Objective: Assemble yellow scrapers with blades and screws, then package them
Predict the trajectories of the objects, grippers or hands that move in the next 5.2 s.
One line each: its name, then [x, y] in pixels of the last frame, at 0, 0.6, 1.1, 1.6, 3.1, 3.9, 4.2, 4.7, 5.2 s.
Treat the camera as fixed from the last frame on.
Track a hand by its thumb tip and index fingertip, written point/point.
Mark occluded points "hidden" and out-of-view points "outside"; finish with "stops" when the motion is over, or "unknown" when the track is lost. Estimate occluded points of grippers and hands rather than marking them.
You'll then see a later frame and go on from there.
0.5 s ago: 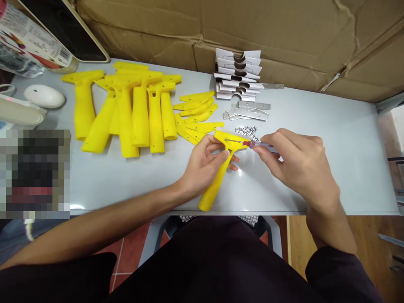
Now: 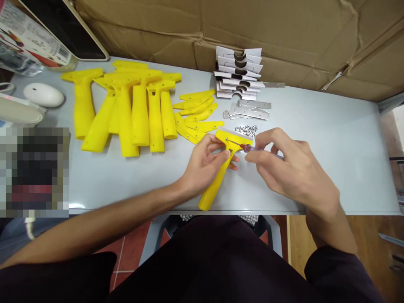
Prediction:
clear-handled screwdriver: [251, 149] [254, 146] [258, 145] [253, 147] [259, 146] [253, 143] [253, 145] stops
right hand: [257, 155]/[249, 155] [258, 153]/[254, 149] [259, 149]/[257, 143] [261, 153]/[252, 150] [259, 149]/[273, 152] [267, 149]/[250, 148] [262, 149]/[253, 146] [260, 154]/[253, 150] [257, 151]/[256, 147]

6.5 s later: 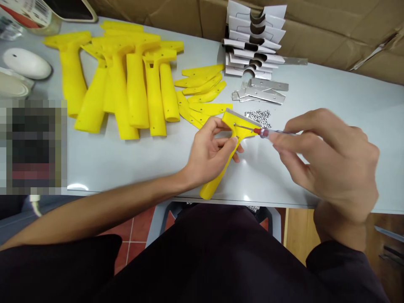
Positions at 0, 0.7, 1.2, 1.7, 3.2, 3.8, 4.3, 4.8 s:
yellow scraper with blade: [229, 149] [230, 147] [229, 149] [230, 149] [230, 151] [228, 150] [228, 144] [242, 132]
clear-handled screwdriver: [267, 133] [278, 134] [277, 134] [276, 131] [272, 134] [264, 133] [310, 108] [297, 110]
left hand: [244, 139]/[232, 132] [248, 137]/[234, 131] [242, 140]/[231, 132] [240, 138]/[232, 130] [243, 141]/[233, 133] [243, 139]/[231, 130] [238, 133]/[230, 109] [255, 122]/[225, 79]
right hand: [279, 140]/[273, 145] [268, 142]/[295, 141] [278, 138]/[287, 134] [278, 141]/[282, 122] [274, 131]/[288, 138] [270, 140]/[255, 138] [318, 117]/[308, 109] [301, 115]/[293, 109]

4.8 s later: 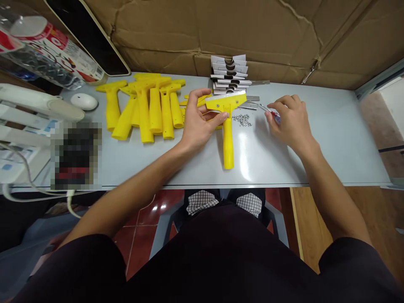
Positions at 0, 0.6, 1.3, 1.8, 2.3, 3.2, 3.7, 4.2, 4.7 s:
yellow scraper with blade: [227, 126] [234, 123] [236, 122] [234, 125] [234, 124] [234, 123] [245, 120] [253, 115] [246, 119]
clear-handled screwdriver: [269, 112] [277, 117] stops
black and white packaging card: [229, 59] [229, 59] [229, 59] [229, 59] [230, 59] [230, 53] [218, 35] [223, 79] [227, 114]
left hand: [233, 115]/[211, 94] [230, 106]/[221, 91] [204, 87]/[204, 80] [206, 58]/[211, 50] [218, 59]/[221, 54] [216, 61]/[219, 52] [209, 46]/[204, 36] unknown
right hand: [268, 111]/[264, 110] [226, 138]/[228, 131] [227, 132]/[229, 126] [226, 137]/[228, 129] [226, 134]/[229, 130] [226, 135]/[229, 131] [242, 123]/[234, 117] [249, 104]/[241, 111] [246, 107]/[238, 111]

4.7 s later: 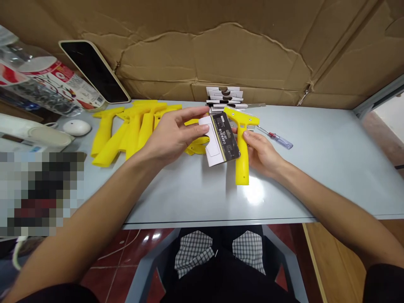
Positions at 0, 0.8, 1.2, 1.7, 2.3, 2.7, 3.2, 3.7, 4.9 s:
yellow scraper with blade: [242, 142] [243, 137] [242, 138] [244, 137] [244, 138] [244, 135] [242, 142] [255, 123] [257, 127]
black and white packaging card: [218, 138] [215, 133] [213, 132] [208, 124] [212, 138] [212, 127] [215, 140] [220, 157] [234, 146]
left hand: [216, 128]/[210, 110] [203, 126]/[199, 137] [201, 123]/[200, 135] [196, 119]/[190, 134] [202, 125]/[196, 125] [206, 135]/[194, 111] unknown
right hand: [240, 130]/[233, 134] [241, 129]/[234, 129] [240, 132]/[233, 127] [242, 128]/[235, 128] [242, 126]/[238, 128] [246, 125]/[242, 124] [238, 132]/[234, 132] [260, 110]/[253, 114] [257, 116]/[260, 121]

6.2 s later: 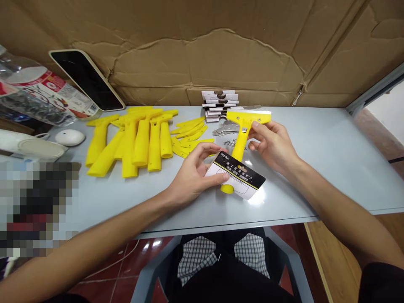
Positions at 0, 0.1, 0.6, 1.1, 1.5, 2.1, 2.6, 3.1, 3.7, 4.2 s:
yellow scraper with blade: [241, 144] [243, 138] [235, 141] [220, 167] [214, 166] [218, 160] [221, 159] [225, 155] [225, 169] [228, 186]
black and white packaging card: [235, 175] [234, 169] [225, 156] [224, 159] [217, 150] [212, 143] [212, 143] [214, 139] [214, 140] [223, 159]
left hand: [231, 178]/[219, 152] [229, 173]/[218, 149] [222, 157]/[211, 155] [223, 161]/[209, 129] [217, 153]/[204, 126] [209, 146]/[191, 132] [210, 148]/[191, 132] [208, 143]/[198, 130] [207, 146]/[191, 130] [210, 157]/[212, 150]
right hand: [248, 120]/[249, 125] [251, 119]/[252, 122] [245, 125]/[245, 127] [239, 129]/[239, 145] [237, 132]/[232, 145] [224, 159]/[218, 150] [219, 176]/[217, 153] [221, 171]/[217, 156] [220, 169]/[224, 164] [233, 149]/[239, 152]

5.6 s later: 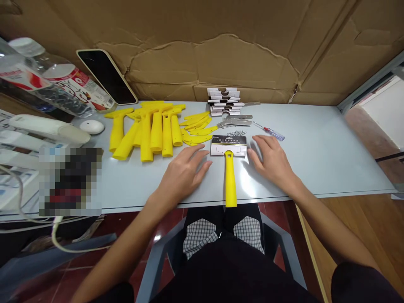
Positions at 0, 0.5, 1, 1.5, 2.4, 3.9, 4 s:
yellow scraper with blade: [230, 169] [230, 169] [231, 169] [246, 187] [305, 127] [314, 126] [314, 126]
black and white packaging card: [229, 146] [229, 146] [229, 145] [236, 165] [294, 111] [302, 110] [302, 110]
left hand: [210, 161]/[210, 153] [209, 168]/[205, 150] [209, 168]/[205, 151] [208, 169]/[205, 152] [208, 169]/[207, 154] [146, 127]/[139, 125] [148, 133]/[139, 127]
right hand: [250, 149]/[251, 137] [246, 166]/[252, 147] [233, 156]/[238, 151] [245, 180]/[238, 172] [300, 119]/[295, 112] [266, 119]/[263, 121] [266, 120]/[263, 121]

